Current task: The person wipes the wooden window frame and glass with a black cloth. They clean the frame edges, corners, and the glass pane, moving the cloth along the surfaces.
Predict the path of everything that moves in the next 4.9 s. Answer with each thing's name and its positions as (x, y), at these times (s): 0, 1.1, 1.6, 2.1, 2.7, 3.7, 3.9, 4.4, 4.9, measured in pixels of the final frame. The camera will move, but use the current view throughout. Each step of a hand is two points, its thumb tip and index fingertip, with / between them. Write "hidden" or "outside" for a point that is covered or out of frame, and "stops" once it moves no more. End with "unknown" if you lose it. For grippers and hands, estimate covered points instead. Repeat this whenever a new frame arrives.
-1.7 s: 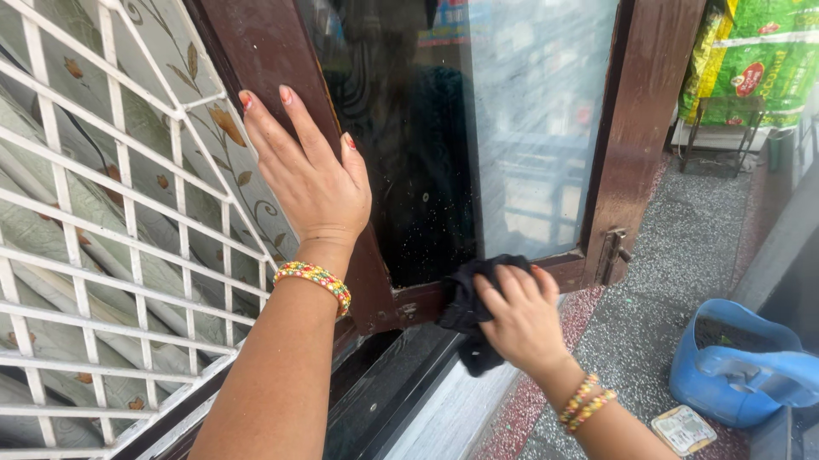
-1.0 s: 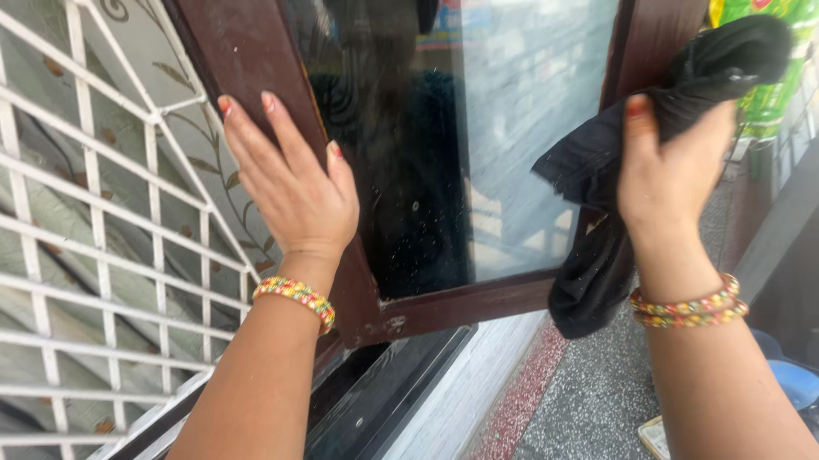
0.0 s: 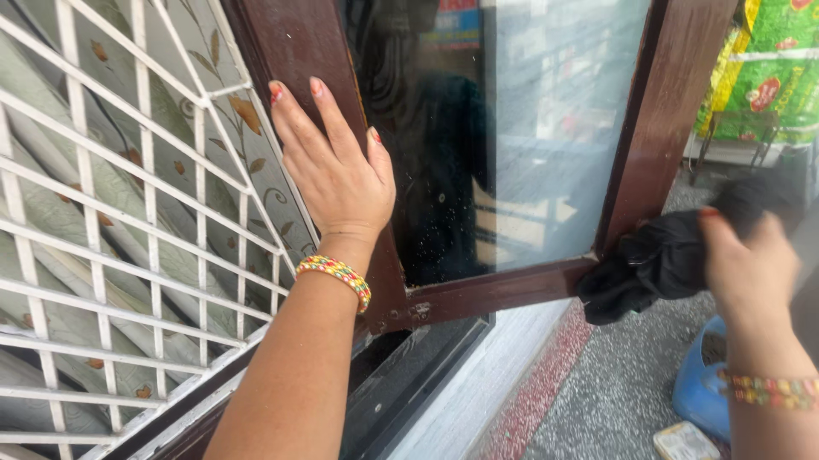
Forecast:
black cloth: (672, 256) (635, 322) (593, 292) (468, 350) (551, 320) (459, 272) (408, 232) (395, 311) (363, 187)
left hand: (370, 133)/(312, 89) (366, 134)/(306, 93) (359, 137)/(301, 95) (361, 140)/(302, 101) (362, 138)/(301, 107) (328, 154)/(295, 91) (270, 143)/(234, 73) (273, 149)/(232, 82) (276, 147)/(243, 83)
right hand: (709, 216)/(735, 229) (696, 272)/(677, 264) (612, 259)/(595, 257) (515, 296)/(490, 293) (573, 291)/(555, 278) (432, 286)/(440, 268) (383, 260)/(396, 225) (382, 334)/(355, 291) (305, 152)/(294, 115)

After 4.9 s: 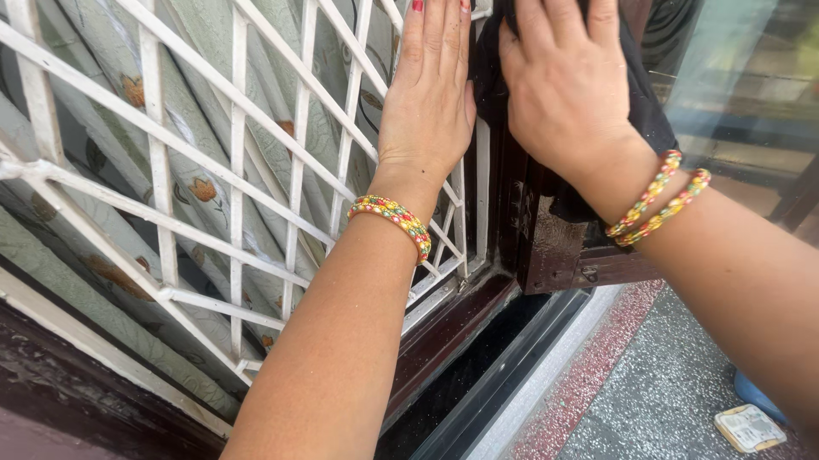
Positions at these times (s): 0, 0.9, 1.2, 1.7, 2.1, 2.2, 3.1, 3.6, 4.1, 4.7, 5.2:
black cloth: (582, 121) (561, 284) (557, 295) (523, 325) (513, 348) (503, 343) (501, 333) (505, 213) (498, 256) (493, 292) (517, 361)
left hand: (472, 76)/outside (475, 95)/(435, 56) (481, 90)/(441, 53) (479, 86)/(439, 51) (486, 95)/(450, 50) (487, 97)/(452, 50) (483, 106)/(450, 65) (489, 97)/(464, 67) unknown
right hand: (518, 80)/(515, 35) (500, 294)/(492, 250) (505, 308)/(496, 267) (504, 313)/(502, 302) (500, 287)/(495, 248) (491, 300)/(485, 272) (502, 279)/(520, 233) (504, 246)/(516, 225) (484, 285)/(509, 274) (481, 302)/(506, 297) (488, 318)/(510, 309)

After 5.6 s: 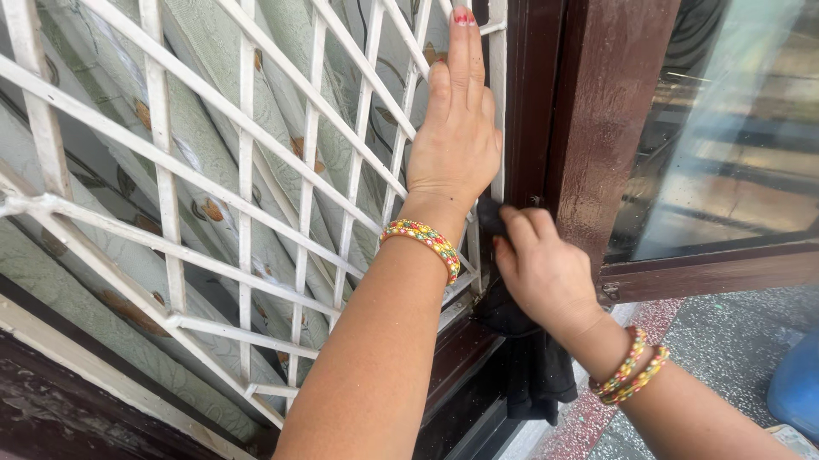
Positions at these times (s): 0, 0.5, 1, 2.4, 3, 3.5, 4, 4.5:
black cloth: (522, 330) (503, 335) (493, 321) (498, 339) (507, 338) (510, 364) (505, 363) (497, 354)
left hand: (487, 113)/(453, 66) (486, 85)/(452, 36) (485, 103)/(449, 61) (481, 92)/(447, 60) (485, 95)/(464, 47) (485, 98)/(469, 48) (505, 92)/(487, 49) (499, 86)/(474, 49)
right hand: (495, 246)/(508, 213) (487, 282)/(483, 270) (471, 251)/(472, 228) (488, 288)/(477, 253) (486, 274)/(485, 247) (494, 300)/(494, 288) (479, 289)/(487, 262) (467, 318)/(456, 283)

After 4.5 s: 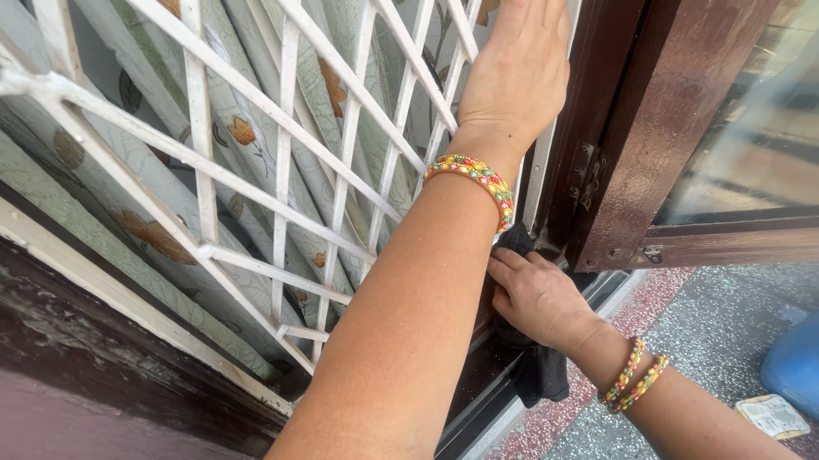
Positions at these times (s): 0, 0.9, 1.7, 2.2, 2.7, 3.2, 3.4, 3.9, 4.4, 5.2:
black cloth: (525, 332) (521, 344) (540, 355) (546, 318) (541, 329) (589, 352) (596, 345) (596, 372) (617, 342) (627, 153)
left hand: (557, 42)/outside (549, 49)/outside (547, 46)/outside (549, 60)/(519, 9) (548, 59)/(505, 11) (544, 47)/outside (546, 47)/(509, 7) (543, 51)/(510, 12) (548, 55)/(507, 11) (515, 69)/outside
right hand: (495, 293)/(486, 257) (488, 304)/(488, 254) (525, 294)/(526, 265) (526, 278)/(530, 257) (543, 313)/(539, 273) (598, 317)/(598, 289) (592, 316)/(591, 279) (590, 326)/(587, 283) (603, 270)/(604, 238) (578, 146)/(598, 90)

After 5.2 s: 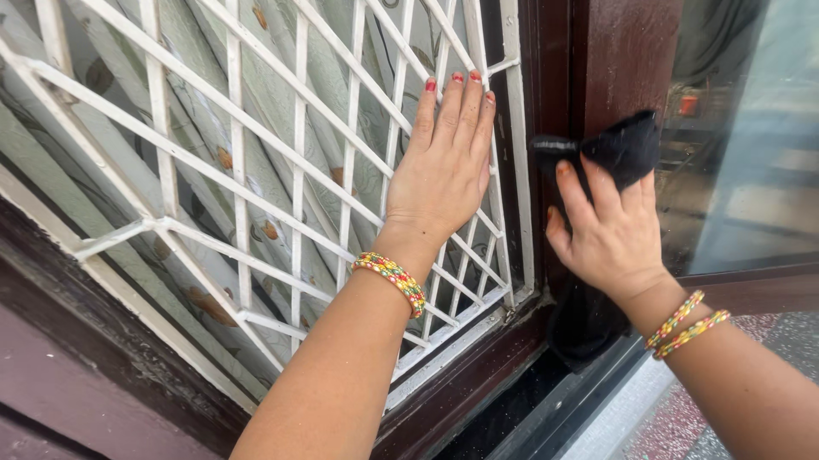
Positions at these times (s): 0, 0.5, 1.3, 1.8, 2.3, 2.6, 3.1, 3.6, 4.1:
black cloth: (595, 217) (540, 234) (529, 333) (518, 326) (471, 278) (494, 341) (484, 331) (479, 376) (458, 343)
left hand: (484, 156)/(484, 90) (478, 142)/(474, 113) (475, 141)/(468, 108) (470, 140)/(465, 111) (471, 134)/(467, 106) (470, 138)/(466, 112) (466, 142)/(464, 119) (458, 144)/(454, 121) (436, 143)/(446, 115)
right hand: (553, 212)/(561, 166) (521, 275)/(516, 238) (521, 278)/(522, 258) (502, 284)/(501, 258) (471, 293)/(468, 262) (476, 323)/(468, 292) (464, 322)/(455, 295) (438, 348)/(427, 317) (432, 334)/(424, 305)

